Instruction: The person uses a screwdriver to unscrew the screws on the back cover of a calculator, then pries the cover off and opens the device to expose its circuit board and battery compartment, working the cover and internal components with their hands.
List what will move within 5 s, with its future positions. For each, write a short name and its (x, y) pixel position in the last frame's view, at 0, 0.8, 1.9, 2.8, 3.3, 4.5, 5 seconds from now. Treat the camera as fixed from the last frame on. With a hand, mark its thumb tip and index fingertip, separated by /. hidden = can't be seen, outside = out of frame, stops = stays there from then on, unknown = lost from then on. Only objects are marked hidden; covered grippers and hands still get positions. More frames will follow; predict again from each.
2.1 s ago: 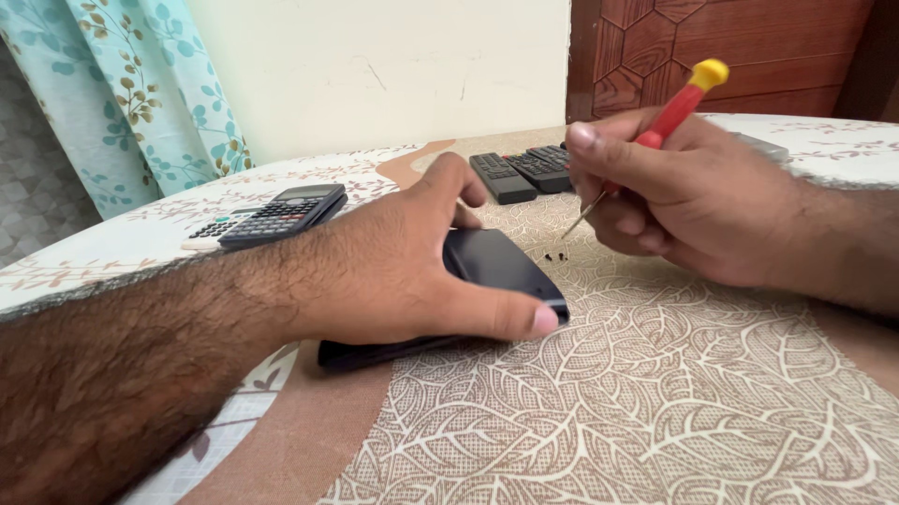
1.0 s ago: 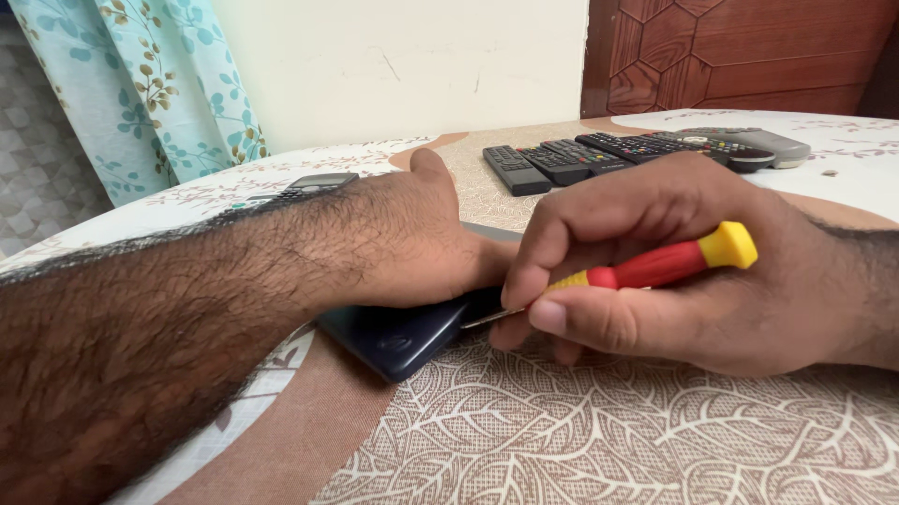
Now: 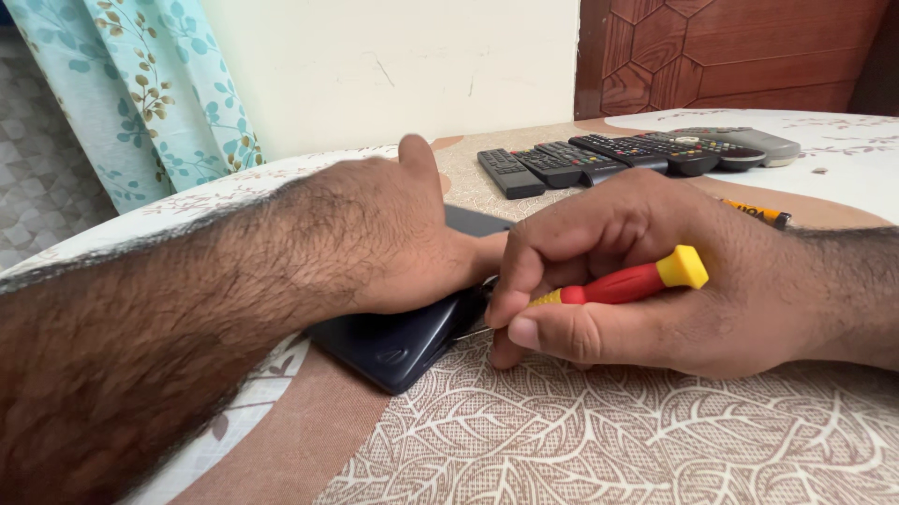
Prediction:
red and yellow screwdriver: (579, 295) (585, 298) (582, 294) (615, 227) (613, 146) (606, 183) (605, 202)
dark calculator back cover: (419, 317) (384, 262) (308, 189) (324, 222) hidden (307, 209) (307, 209)
calculator body with green circuit board: (438, 351) (418, 295) (418, 295) (418, 295) (418, 295) (467, 308) (463, 308)
small thin solar cell strip: hidden hidden hidden (495, 254) (495, 254) (495, 254) (537, 274)
left hand: (511, 254)/(389, 165) (502, 157)/(421, 192) (263, 116)/(265, 148) (324, 170)/(304, 167) (450, 229)/(367, 246) (495, 241)/(485, 246) (497, 252)/(476, 252)
right hand: (530, 340)/(510, 345) (537, 346)/(520, 348) (534, 344)/(513, 343) (542, 258)/(523, 272) (569, 171)/(550, 179) (563, 245)/(547, 219) (565, 286)/(542, 249)

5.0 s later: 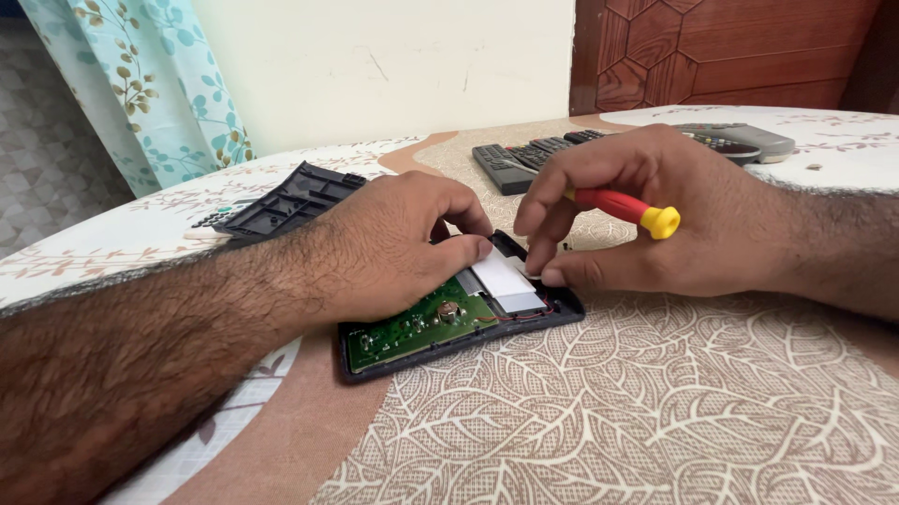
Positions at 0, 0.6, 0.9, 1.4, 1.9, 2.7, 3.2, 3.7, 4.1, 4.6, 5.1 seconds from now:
red and yellow screwdriver: (590, 198) (574, 203) (569, 193) (570, 178) (583, 159) (589, 151) (578, 179) (580, 184) (604, 163) (568, 192) (566, 192)
calculator body with green circuit board: (449, 303) (446, 303) (447, 302) (444, 309) (494, 320) (486, 265) (477, 273) stops
small thin solar cell strip: (524, 269) (517, 267) (522, 263) (527, 253) (529, 244) (534, 228) (534, 238) (536, 255) stops
left hand: (485, 248)/(465, 248) (480, 247)/(468, 236) (485, 247)/(462, 208) (508, 265)/(465, 254) (516, 276)/(538, 279) (566, 305)/(493, 263) (535, 320)/(477, 224) (543, 329)/(470, 249) (543, 340)/(484, 272) (538, 340)/(479, 269) (543, 347)/(494, 289)
right hand: (551, 281)/(528, 244) (535, 267)/(515, 246) (538, 250)/(515, 225) (536, 231)/(516, 204) (547, 201)/(532, 182) (549, 198)/(535, 173) (546, 231)/(524, 188) (560, 240)/(525, 197) (588, 133)/(570, 194) (558, 152)/(545, 223) (558, 141)/(540, 211)

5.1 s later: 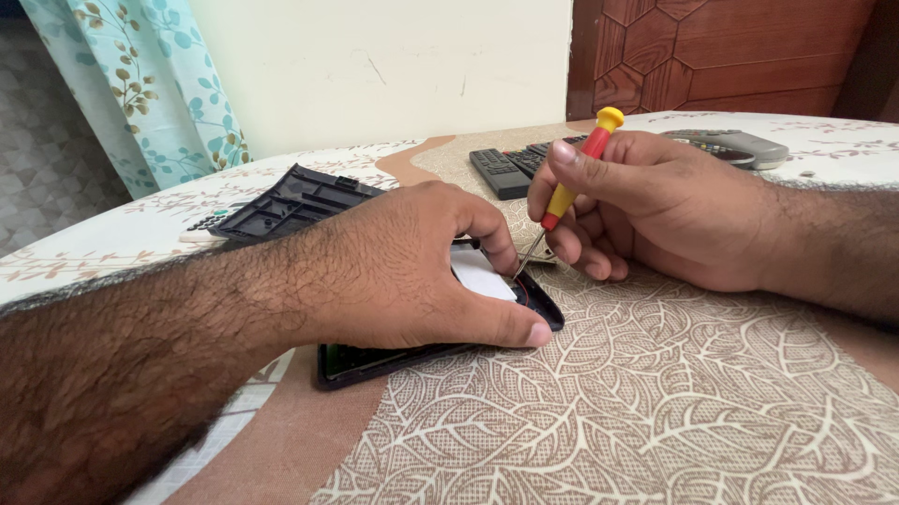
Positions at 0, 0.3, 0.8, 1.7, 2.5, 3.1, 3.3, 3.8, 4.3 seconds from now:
red and yellow screwdriver: (563, 195) (573, 190) (571, 197) (575, 204) (547, 216) (546, 204) (536, 208) (528, 229) (534, 209)
calculator body with green circuit board: (472, 279) (474, 276) (474, 280) (467, 275) (436, 302) (431, 303) (426, 304) (433, 302) (439, 303)
small thin solar cell strip: (538, 258) (538, 258) (538, 258) (538, 258) (514, 260) (497, 256) (489, 258) (491, 270) (500, 273)
left hand: (542, 350)/(492, 291) (533, 343)/(486, 294) (531, 349)/(493, 289) (531, 338)/(461, 303) (469, 377)/(460, 314) (454, 377)/(454, 319) (441, 380)/(461, 321) (451, 379)/(472, 316) (458, 374)/(471, 312)
right hand: (555, 145)/(537, 214) (561, 150)/(551, 217) (563, 151)/(548, 218) (559, 153)/(537, 227) (539, 265)/(510, 225) (522, 249)/(495, 214) (519, 256)/(488, 220) (516, 278)/(490, 245) (517, 258)/(491, 223)

